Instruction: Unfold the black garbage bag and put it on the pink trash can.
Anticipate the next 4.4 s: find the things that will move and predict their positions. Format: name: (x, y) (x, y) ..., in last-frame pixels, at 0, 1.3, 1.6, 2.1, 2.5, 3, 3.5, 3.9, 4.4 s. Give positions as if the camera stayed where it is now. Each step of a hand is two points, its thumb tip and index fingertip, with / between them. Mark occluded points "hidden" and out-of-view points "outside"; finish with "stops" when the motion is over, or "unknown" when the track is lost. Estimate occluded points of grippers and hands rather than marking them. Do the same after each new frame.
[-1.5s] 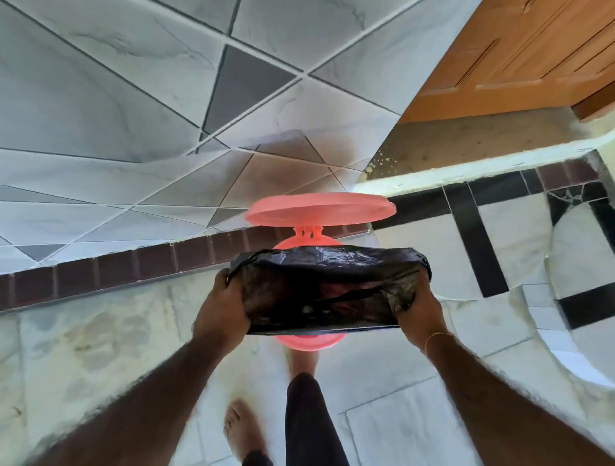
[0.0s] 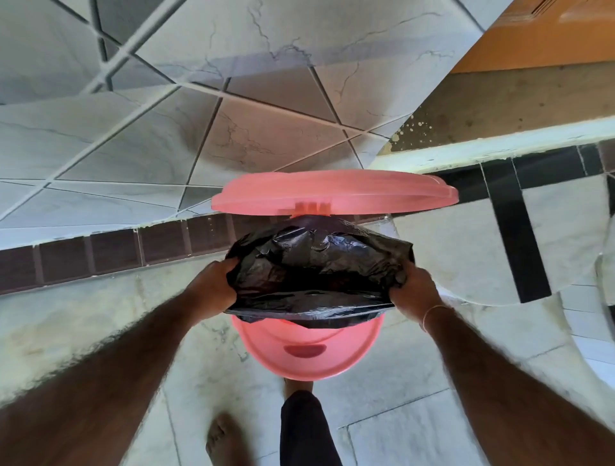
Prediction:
black garbage bag: (317, 273) (313, 272) (309, 282) (311, 305) (309, 303) (311, 311) (309, 300) stops
left hand: (226, 295)/(247, 263) (282, 243)/(288, 224) (252, 287)/(249, 260) (259, 355)/(241, 302) (262, 357)/(234, 307) (266, 367)/(235, 329) (265, 371)/(222, 318) (242, 397)/(254, 388) (244, 401)/(248, 394)
right hand: (390, 287)/(389, 267) (356, 269)/(351, 235) (369, 297)/(369, 262) (358, 345)/(378, 297) (352, 349)/(387, 303) (358, 360)/(376, 327) (362, 369)/(373, 337) (346, 398)/(348, 381) (333, 414)/(337, 399)

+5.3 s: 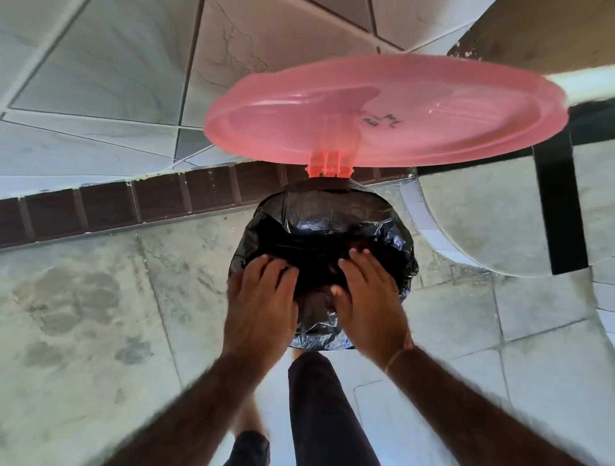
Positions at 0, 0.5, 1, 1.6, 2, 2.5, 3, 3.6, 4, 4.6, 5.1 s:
black garbage bag: (320, 258) (323, 275) (324, 283) (318, 298) (329, 283) (319, 270) (331, 269) (343, 280) (330, 277) (328, 282) (332, 294)
left hand: (284, 300)/(290, 274) (281, 333)/(274, 314) (220, 285)/(225, 312) (244, 216)/(246, 227) (274, 229)/(275, 206) (309, 356)/(290, 332) (296, 271)/(303, 240) (287, 216)/(296, 181) (271, 203)/(267, 227) (243, 290)/(247, 309) (287, 327)/(277, 315)
right hand: (341, 286)/(344, 264) (375, 327)/(360, 315) (399, 315)/(389, 317) (389, 213)/(388, 216) (404, 196)/(395, 209) (334, 211)/(332, 200) (356, 276)/(355, 245) (387, 205)/(391, 193) (400, 206)/(385, 226) (423, 283)/(395, 300) (408, 323)/(400, 331)

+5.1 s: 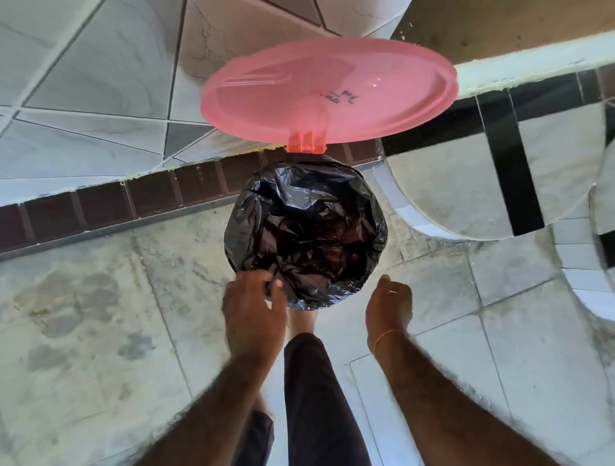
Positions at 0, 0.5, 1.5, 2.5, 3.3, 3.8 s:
black garbage bag: (307, 232) (306, 232) (309, 216) (303, 234) hidden hidden
left hand: (276, 282)/(267, 275) (290, 314)/(285, 281) (270, 220)/(266, 186) (232, 247)/(242, 264) (173, 152)/(199, 163) (188, 229)/(213, 246)
right hand: (384, 276)/(378, 286) (330, 312)/(327, 283) (345, 217)/(366, 180) (371, 248)/(362, 276) (481, 113)/(452, 129) (435, 215)/(399, 229)

